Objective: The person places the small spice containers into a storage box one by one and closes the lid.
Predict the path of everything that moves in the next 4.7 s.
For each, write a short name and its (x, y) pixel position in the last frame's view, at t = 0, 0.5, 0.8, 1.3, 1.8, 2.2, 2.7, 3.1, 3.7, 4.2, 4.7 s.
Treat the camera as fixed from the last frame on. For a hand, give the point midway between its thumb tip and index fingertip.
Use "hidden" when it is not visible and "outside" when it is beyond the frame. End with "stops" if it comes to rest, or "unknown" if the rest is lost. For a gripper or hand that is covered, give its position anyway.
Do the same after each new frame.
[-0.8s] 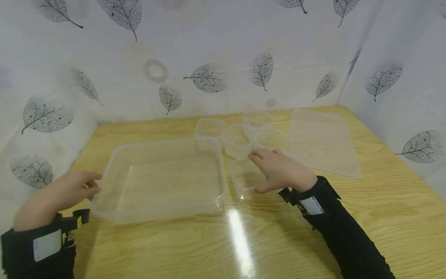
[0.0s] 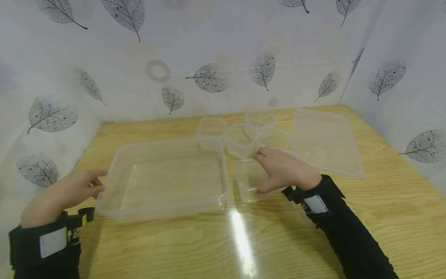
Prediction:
small clear plastic container: (252, 180) (253, 171) (247, 168) (204, 156) (185, 163) (192, 169) (192, 169) (184, 166) (172, 166) (152, 164) (136, 163)
right hand: (254, 172) (255, 166) (250, 163) (209, 154) (190, 162) (194, 167) (195, 167) (188, 167) (175, 167) (157, 166) (142, 168)

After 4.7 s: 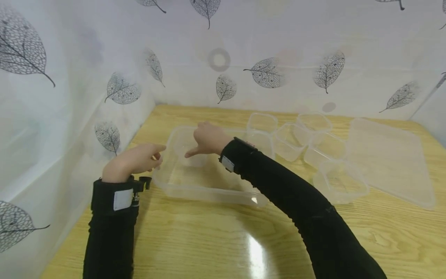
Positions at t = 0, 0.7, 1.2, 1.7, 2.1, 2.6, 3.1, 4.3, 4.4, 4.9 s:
right hand: (195, 153) (190, 152) (185, 141) (231, 128) (284, 134) (321, 135) (333, 162) (335, 176) stops

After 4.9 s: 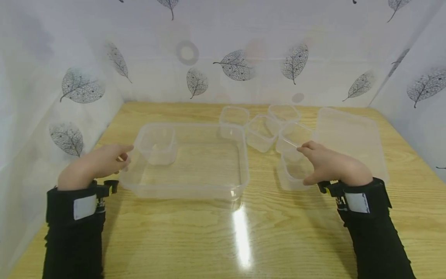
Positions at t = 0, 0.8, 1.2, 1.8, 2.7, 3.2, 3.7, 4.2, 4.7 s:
small clear plastic container: (298, 170) (287, 167) (288, 140) (223, 144) (216, 161) (216, 162) (210, 158) (198, 151) (191, 146)
right hand: (299, 165) (290, 161) (292, 140) (229, 143) (219, 155) (222, 155) (219, 155) (204, 149) (198, 146)

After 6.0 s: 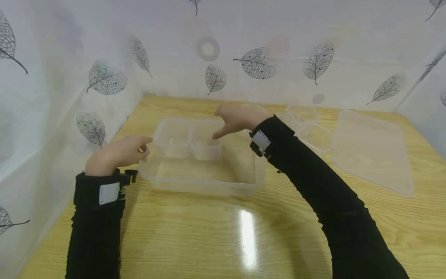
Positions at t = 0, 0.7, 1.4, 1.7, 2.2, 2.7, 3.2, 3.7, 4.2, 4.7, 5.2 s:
small clear plastic container: (283, 129) (283, 129) (281, 132) (281, 131) (283, 119) (257, 119) (242, 141) (239, 143) stops
right hand: (214, 125) (275, 113) (277, 127) (277, 126) (279, 108) (252, 113) (236, 136) (235, 139) (233, 139) (232, 138) (236, 126)

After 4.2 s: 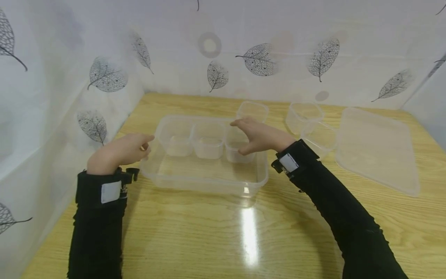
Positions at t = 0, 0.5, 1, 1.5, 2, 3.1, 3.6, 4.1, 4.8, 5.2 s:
small clear plastic container: (252, 113) (252, 113) (252, 113) (252, 113) (248, 115) (248, 115) (248, 98) (214, 132) (202, 159) (205, 163)
right hand: (235, 137) (234, 136) (238, 125) (251, 105) (245, 116) (251, 114) (255, 89) (222, 127) (215, 150) (216, 156)

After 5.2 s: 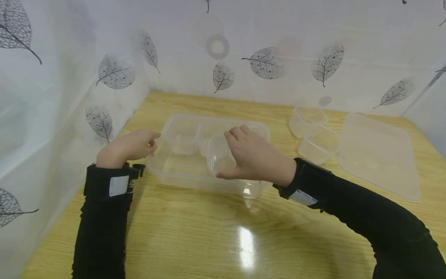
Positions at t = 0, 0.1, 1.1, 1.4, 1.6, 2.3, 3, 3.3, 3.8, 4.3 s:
small clear plastic container: (225, 156) (226, 157) (228, 163) (228, 163) (229, 163) (229, 165) (196, 163) (183, 162) (171, 161) (170, 161)
right hand: (222, 155) (223, 156) (226, 162) (225, 161) (226, 160) (246, 167) (216, 165) (205, 162) (192, 160) (189, 159)

